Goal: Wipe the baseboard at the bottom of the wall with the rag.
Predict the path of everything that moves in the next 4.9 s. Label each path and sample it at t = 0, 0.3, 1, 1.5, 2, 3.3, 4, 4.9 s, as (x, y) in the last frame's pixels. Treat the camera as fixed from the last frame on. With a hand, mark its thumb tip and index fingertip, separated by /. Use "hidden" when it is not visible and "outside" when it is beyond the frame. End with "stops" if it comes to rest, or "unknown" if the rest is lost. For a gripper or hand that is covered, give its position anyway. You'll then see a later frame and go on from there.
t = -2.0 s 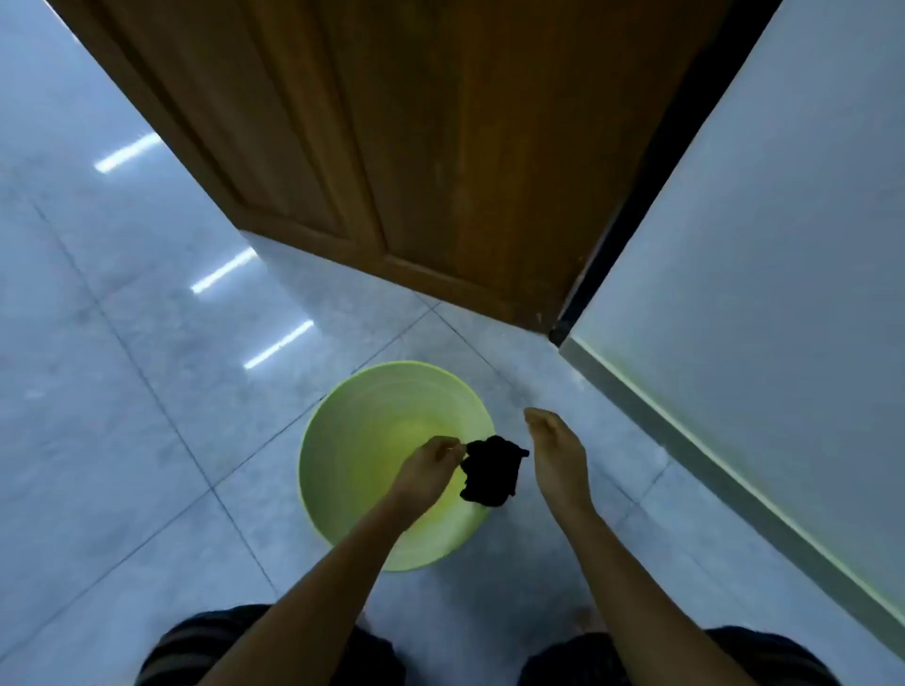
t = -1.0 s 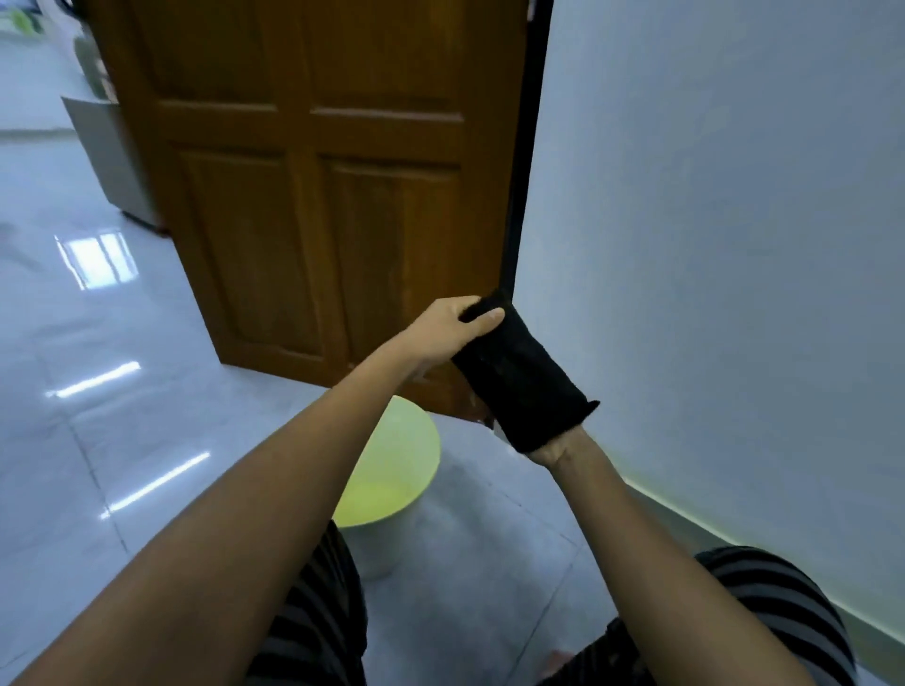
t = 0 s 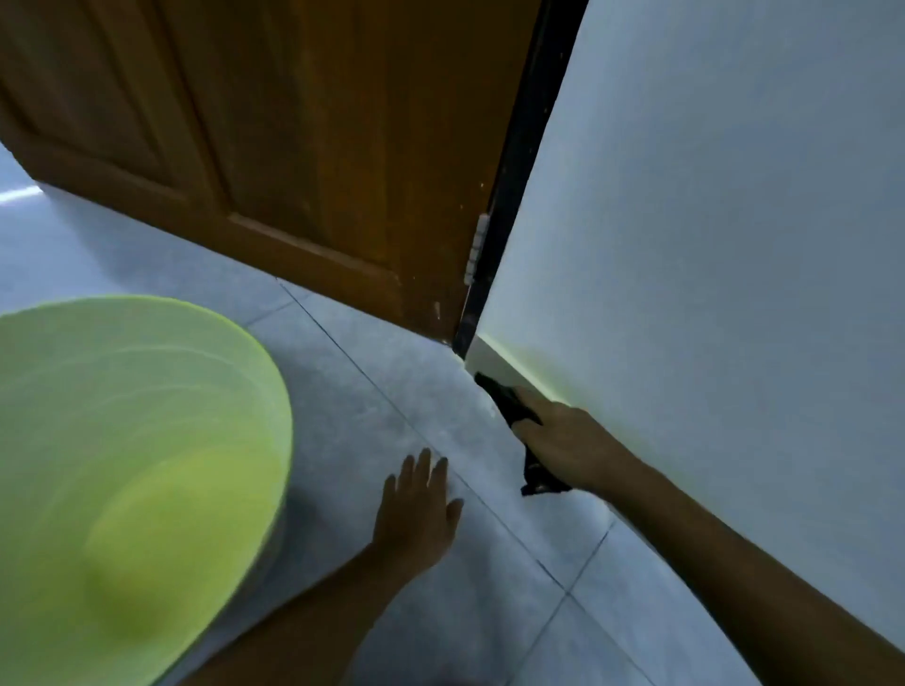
black rag: (520, 427) (467, 383) (515, 371) (547, 419) (547, 427) (618, 476) (668, 519) (727, 596)
left hand: (459, 489)/(442, 447) (458, 468)/(439, 421) (462, 481)/(436, 438) (463, 478)/(437, 432) (471, 493)/(459, 449) (528, 547)/(507, 479) (580, 598)/(569, 523) (623, 657)/(596, 558)
right hand: (518, 409)/(500, 375) (489, 417)/(457, 389) (526, 400)/(507, 379) (559, 447)/(543, 432) (552, 452)/(535, 434) (624, 503)/(588, 460) (682, 551)/(630, 506) (733, 628)/(689, 569)

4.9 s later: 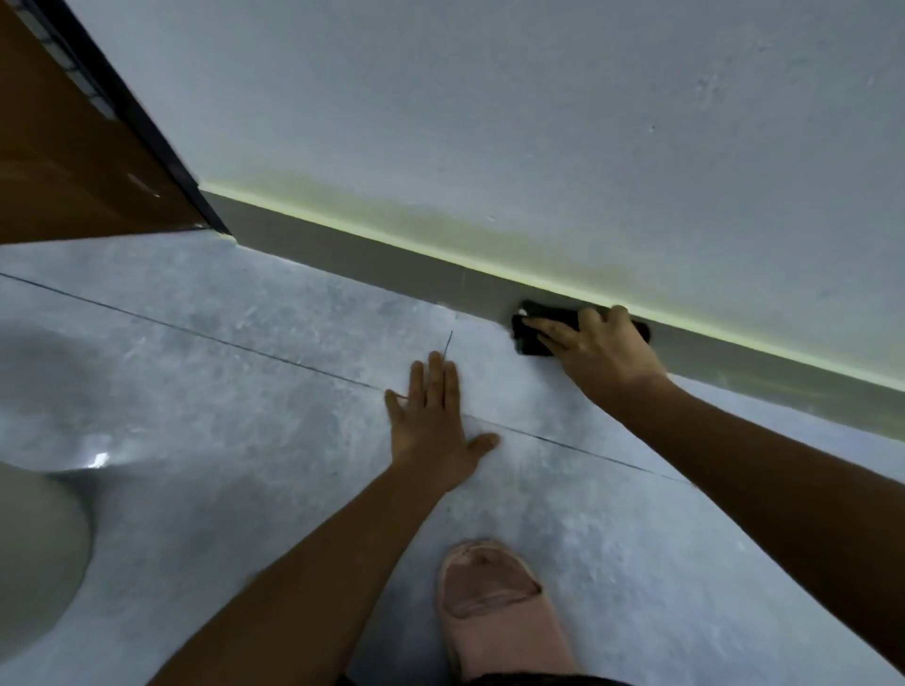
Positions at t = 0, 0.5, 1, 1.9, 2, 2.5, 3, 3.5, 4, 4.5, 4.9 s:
black rag: (563, 322) (589, 332) (609, 324) (731, 366) (773, 375) (800, 387) (727, 409) (728, 398) (775, 412) (814, 425) (859, 432)
left hand: (496, 427)/(445, 358) (496, 425)/(449, 358) (576, 446)/(553, 375) (599, 452)/(553, 376) (615, 461)/(571, 381) (664, 505)/(640, 411) (673, 507)/(643, 410) (669, 507)/(644, 410) (669, 505)/(642, 409) (752, 515)/(743, 433) (759, 516)/(749, 431)
right hand: (574, 347)/(526, 318) (597, 361)/(547, 325) (623, 355)/(567, 320) (741, 394)/(676, 358) (781, 406)/(711, 367) (805, 420)/(739, 375) (740, 389)/(739, 370) (745, 383)/(735, 375) (783, 398)/(787, 393) (828, 414)/(820, 402) (881, 427)/(881, 421)

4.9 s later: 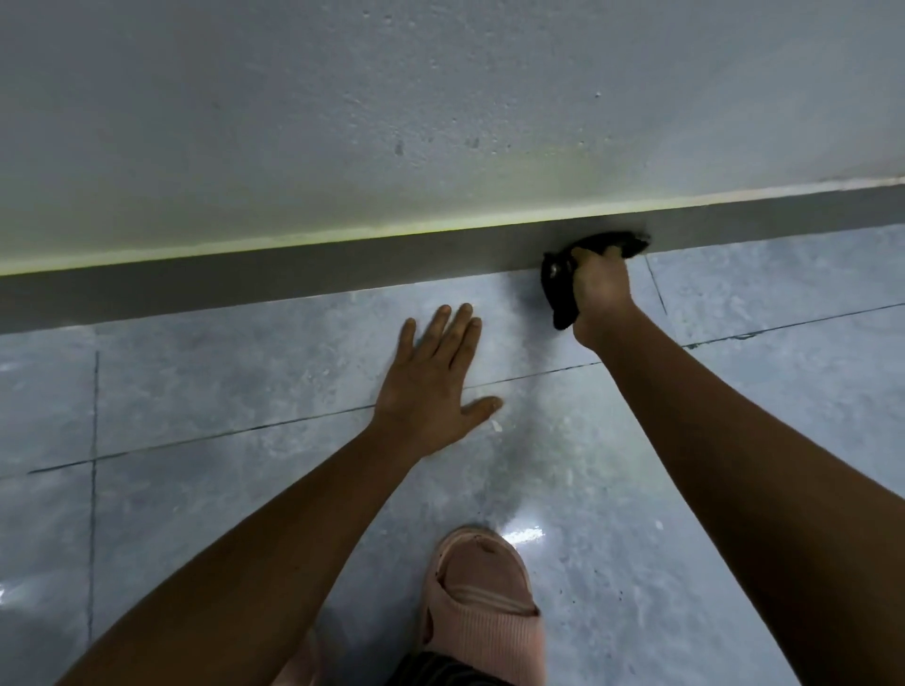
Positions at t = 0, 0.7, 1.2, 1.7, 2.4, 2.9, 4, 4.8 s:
black rag: (567, 269) (625, 247) (640, 254) (642, 281) (590, 289) (560, 289) (569, 293) (455, 319)
left hand: (501, 393)/(475, 313) (501, 390)/(477, 310) (502, 391)/(477, 311) (500, 389)/(474, 311) (482, 400)/(452, 321) (453, 390)/(410, 311) (356, 396)/(300, 329) (304, 407)/(247, 341)
right hand: (574, 257)/(583, 249) (633, 237)/(633, 223) (653, 247)/(654, 237) (648, 278)/(633, 256) (579, 288)/(637, 270) (553, 290)/(601, 261) (571, 287)/(616, 259) (428, 324)/(482, 276)

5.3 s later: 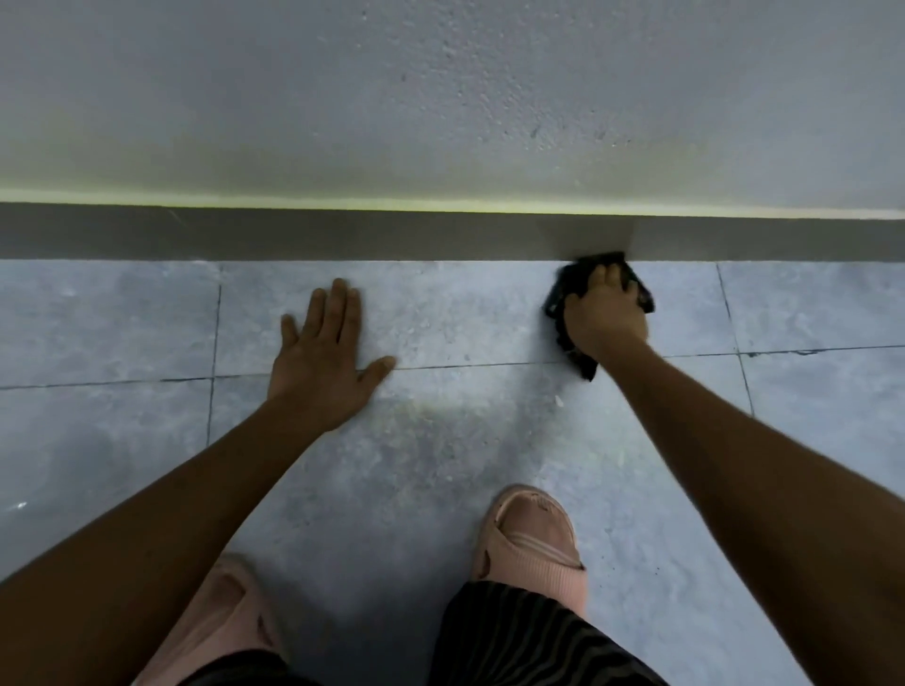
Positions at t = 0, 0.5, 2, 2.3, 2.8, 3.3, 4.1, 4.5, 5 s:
black rag: (583, 294) (566, 302) (426, 289) (310, 296) (194, 295) (246, 303) (133, 304) outside (23, 289)
left hand: (391, 352)/(349, 284) (361, 357)/(314, 287) (309, 374)/(253, 296) (191, 377)/(96, 319) (98, 381)/(6, 341) (61, 380)/outside outside outside outside
right hand: (576, 291)/(605, 263) (558, 302)/(571, 263) (438, 336)/(420, 290) (331, 320)/(298, 284) (233, 308)/(173, 286) (250, 323)/(222, 276) (103, 352)/(121, 281) outside (44, 328)/outside

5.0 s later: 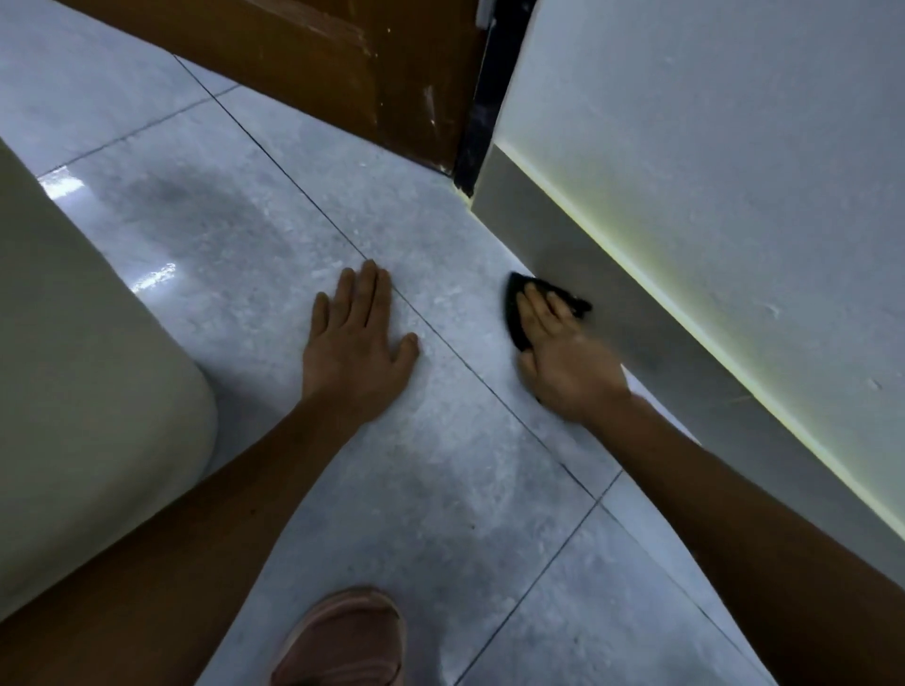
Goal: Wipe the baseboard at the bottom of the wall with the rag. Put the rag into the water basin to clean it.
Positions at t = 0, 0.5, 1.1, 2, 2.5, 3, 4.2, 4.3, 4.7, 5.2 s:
black rag: (534, 311) (489, 319) (458, 246) (725, 503) outside outside hidden hidden outside (89, 438)
left hand: (413, 332)/(376, 266) (403, 328)/(379, 263) (405, 329)/(379, 265) (578, 456)/(579, 386) (686, 553)/(674, 472) outside unknown
right hand: (520, 346)/(522, 290) (462, 352)/(447, 307) (445, 267)/(440, 220) (710, 525)/(694, 453) outside outside unknown

